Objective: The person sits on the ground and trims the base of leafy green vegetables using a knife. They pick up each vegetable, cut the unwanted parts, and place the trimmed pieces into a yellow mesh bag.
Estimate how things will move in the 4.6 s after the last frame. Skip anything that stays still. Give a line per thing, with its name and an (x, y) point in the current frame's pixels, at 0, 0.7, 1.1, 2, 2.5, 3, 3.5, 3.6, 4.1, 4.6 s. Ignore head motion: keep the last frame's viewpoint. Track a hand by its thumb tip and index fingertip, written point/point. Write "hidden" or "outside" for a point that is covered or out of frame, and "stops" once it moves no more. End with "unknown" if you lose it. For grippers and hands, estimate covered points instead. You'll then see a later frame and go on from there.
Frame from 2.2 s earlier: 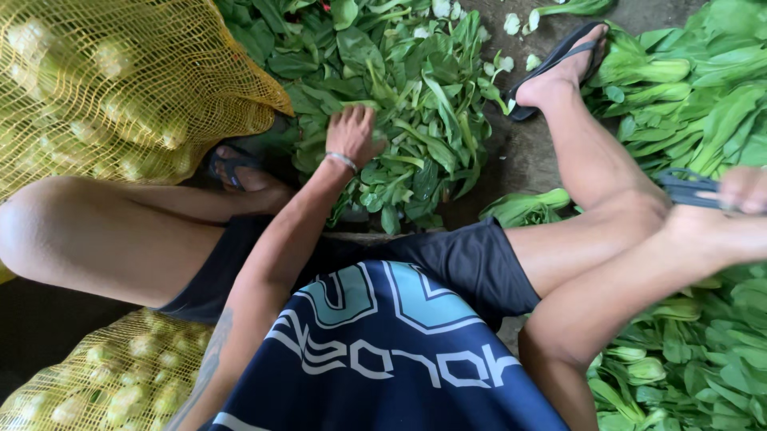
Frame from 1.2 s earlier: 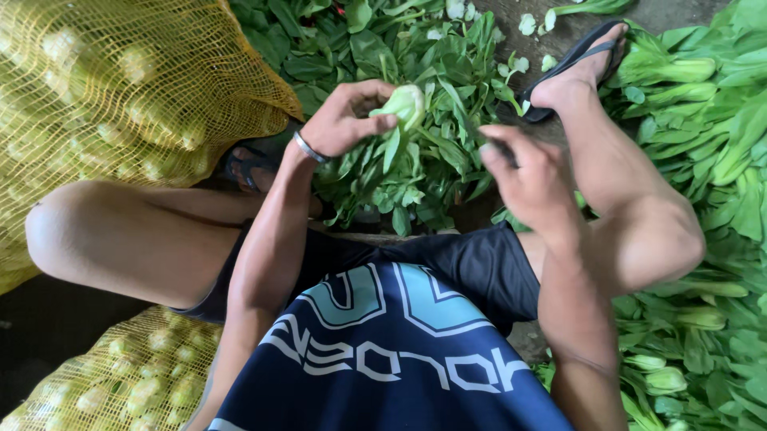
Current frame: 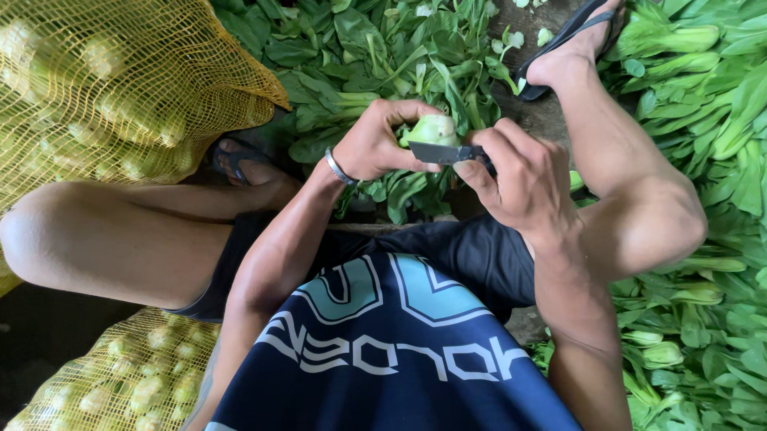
black-handled knife: (453, 153) (519, 102) (509, 103) outside (703, 98) (495, 63) (452, 109) (419, 108) (436, 111) (450, 108)
small bok choy: (431, 134) (431, 148) (467, 106) hidden hidden hidden hidden hidden hidden hidden
bok choy with broad leaf: (336, 103) (336, 103) (336, 103) (336, 103) (320, 72) (386, 133) (372, 155) (369, 155) (383, 126) (384, 118)
left hand: (439, 170)/(446, 131) (436, 188)/(448, 134) (474, 156)/(472, 95) (432, 161)/(452, 98) (338, 96)/(320, 27) (396, 29)/(439, 45) (396, 140)/(360, 87) (397, 134)/(392, 90) (406, 172)/(407, 74) (398, 173)/(406, 96)
right hand: (458, 162)/(479, 146) (529, 106)/(537, 108) (470, 132)/(490, 84) outside (643, 113)/(605, 120) (531, 78)/(528, 56) (452, 111)/(460, 124) (421, 117)/(435, 122) (437, 126)/(476, 112) (457, 95)/(492, 74)

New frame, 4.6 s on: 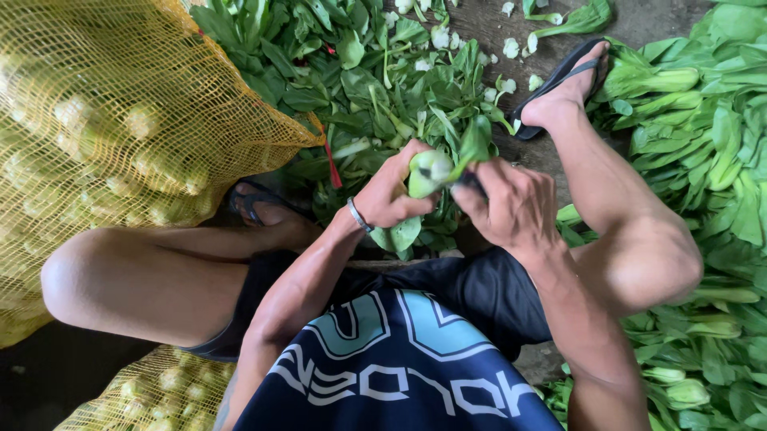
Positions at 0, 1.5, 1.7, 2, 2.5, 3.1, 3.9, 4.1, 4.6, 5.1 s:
black-handled knife: (460, 178) (504, 142) (502, 138) (473, 155) (517, 131) (493, 159) (492, 138) (494, 141) (489, 159) (513, 137)
bok choy with broad leaf: (423, 182) (498, 180) (499, 184) hidden hidden hidden hidden hidden hidden hidden
leafy bok choy: hidden (418, 132) (408, 116) (446, 157) (446, 177) (461, 173) (455, 129) (460, 135) (461, 152) (466, 162)
left hand: (432, 211)/(436, 172) (423, 152)/(428, 86) (423, 135)/(422, 85) (449, 174)/(463, 140) (449, 202)/(471, 159) (461, 192)/(471, 159) (464, 155)/(461, 123) (469, 167)/(461, 136) (460, 180)/(461, 141) (470, 187)/(474, 157)
right hand: (463, 174)/(480, 160) (464, 168)/(476, 161) (475, 167)/(493, 136) (477, 166)/(491, 147) (518, 141)/(530, 142) (471, 193)/(469, 152) (484, 153)/(509, 139) (489, 151)/(516, 141) (484, 168)/(521, 162) (513, 140)/(541, 142)

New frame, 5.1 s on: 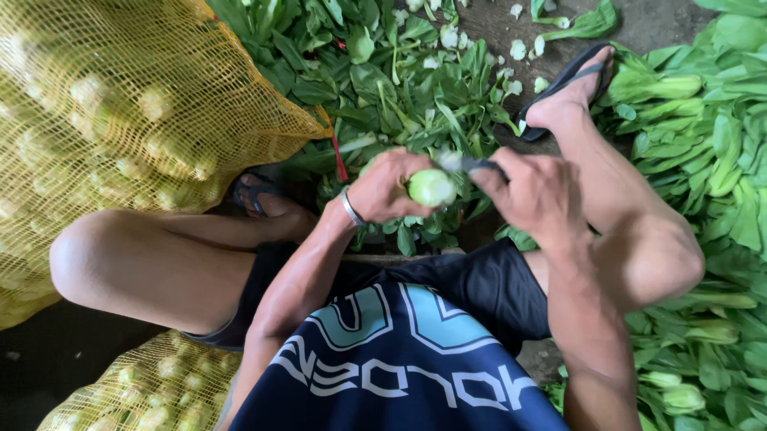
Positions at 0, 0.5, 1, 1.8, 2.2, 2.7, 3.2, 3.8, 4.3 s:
black-handled knife: (477, 165) (589, 145) (438, 196) (552, 183) (623, 175) (615, 136) (553, 64) (471, 122) (458, 139)
leafy bok choy: (429, 189) (393, 140) (348, 110) hidden hidden hidden hidden hidden hidden
bok choy with pale leaf: hidden hidden hidden hidden hidden hidden outside (404, 87) (423, 114)
yellow mesh bag: (138, 110) (138, 110) (138, 110) (47, 167) outside (103, 63) (57, 56) stops
left hand: (433, 214)/(437, 184) (411, 161)/(396, 132) (368, 129)/(338, 106) (315, 96)/(306, 72) (178, 93)/(158, 96) (154, 94)/(143, 82) outside (429, 127)/(430, 73) (437, 153)/(447, 102)
right hand: (475, 170)/(505, 171) (571, 177)/(537, 167) (436, 202)/(441, 208) (602, 40)/(585, 41) (651, 151)/(657, 137) (580, 129)/(592, 104) (524, 85)/(518, 45) (477, 133)/(491, 117) (455, 156)/(482, 129)

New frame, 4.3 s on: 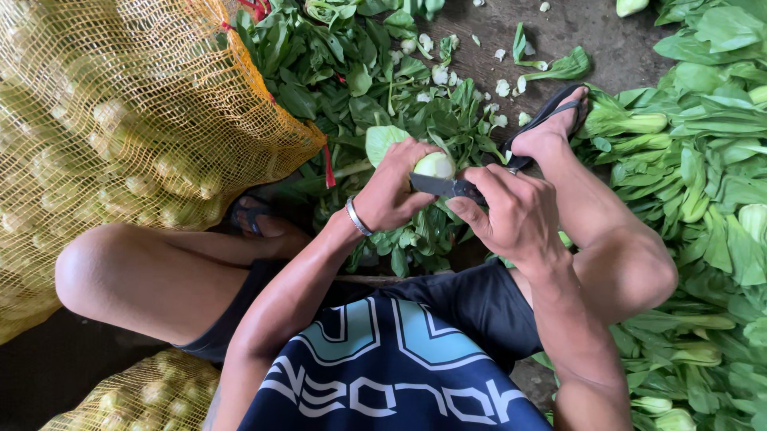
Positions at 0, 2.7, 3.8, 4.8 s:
black-handled knife: (451, 187) (544, 174) (451, 166) (503, 156)
large bok choy: hidden (393, 69) (408, 169) (355, 206)
left hand: (434, 196)/(441, 157) (374, 97)/(388, 81) (417, 188)/(407, 147) (362, 210)/(387, 178)
right hand: (449, 200)/(469, 179) (526, 176)/(535, 137) (413, 196)/(452, 138) (442, 185)/(458, 131)

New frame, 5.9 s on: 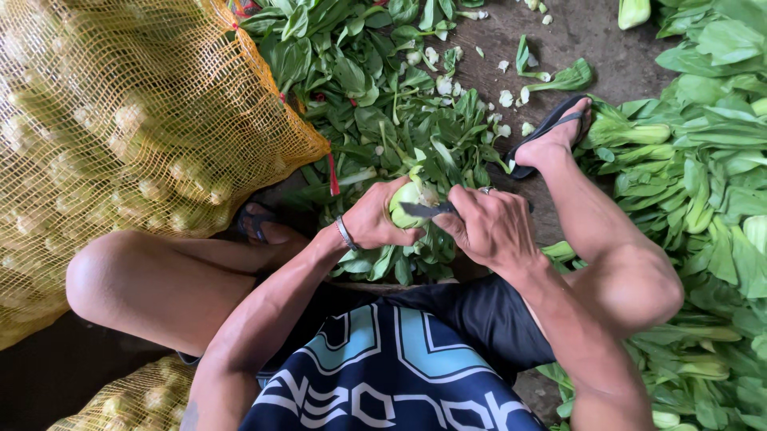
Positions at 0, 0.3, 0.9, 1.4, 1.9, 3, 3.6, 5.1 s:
black-handled knife: (436, 210) (493, 181) (472, 231) (448, 226) (425, 214) (496, 193) (743, 259) (633, 187)
large bok choy: (411, 206) (409, 210) (383, 169) (400, 195) (407, 193) (415, 188) outside hidden
yellow mesh bag: (132, 129) (132, 129) (132, 129) (132, 129) (132, 129) (132, 129) (132, 129) (42, 179)
left hand: (418, 237)/(419, 204) (423, 244)/(424, 205) (390, 199)/(397, 202) (424, 203)/(407, 168) (421, 202)/(402, 174) (438, 207)/(410, 169) (381, 117)/(363, 61) (272, 115)/(261, 109)
right hand: (439, 205)/(468, 202) (474, 188)/(487, 194) (428, 245)/(453, 213) (447, 238)/(451, 209) (426, 225)/(442, 210) (472, 205)/(476, 169) outside (637, 162)/(636, 147)

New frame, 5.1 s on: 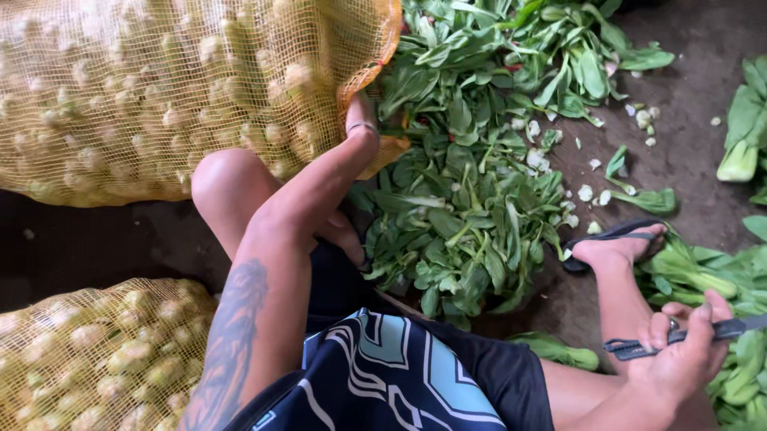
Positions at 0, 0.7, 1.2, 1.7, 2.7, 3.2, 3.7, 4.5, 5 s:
black-handled knife: (689, 335) (677, 326) (496, 283) (566, 245) (523, 265) (530, 279) (565, 281) (587, 257) (570, 271)
plump bok choy: hidden (496, 92) (532, 196) (505, 255) (502, 241) (505, 260) (489, 265) (528, 285) (537, 273)
yellow mesh bag: (192, 96) (360, 106) stops
left hand: (377, 125)/(369, 116) (490, 91)/(489, 74) (503, 201)/(513, 194) (443, 284)/(496, 226) (504, 279)/(508, 230) (496, 296)/(503, 242) (490, 293)/(497, 244) (510, 263)/(522, 223) (526, 271)/(521, 252)
right hand: (703, 313)/(706, 299) (671, 305)/(682, 285) (538, 252)/(508, 249) (529, 265)/(540, 224) (521, 270)/(543, 272) (525, 284)/(555, 286) (528, 285)/(542, 270) (554, 285)/(549, 239) (530, 290)/(543, 256)

